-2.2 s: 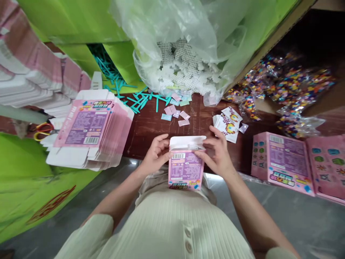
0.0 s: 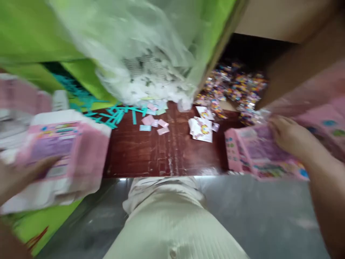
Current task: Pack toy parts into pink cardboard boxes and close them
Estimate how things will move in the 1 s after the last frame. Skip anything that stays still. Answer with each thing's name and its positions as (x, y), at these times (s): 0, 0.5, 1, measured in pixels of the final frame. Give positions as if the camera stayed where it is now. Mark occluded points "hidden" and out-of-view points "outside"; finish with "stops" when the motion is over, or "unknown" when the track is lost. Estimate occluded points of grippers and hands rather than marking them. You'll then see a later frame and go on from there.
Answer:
pink cardboard toy box: (188, 171) (211, 167) (252, 159)
flat pink box with white flaps: (87, 138) (117, 125) (161, 153)

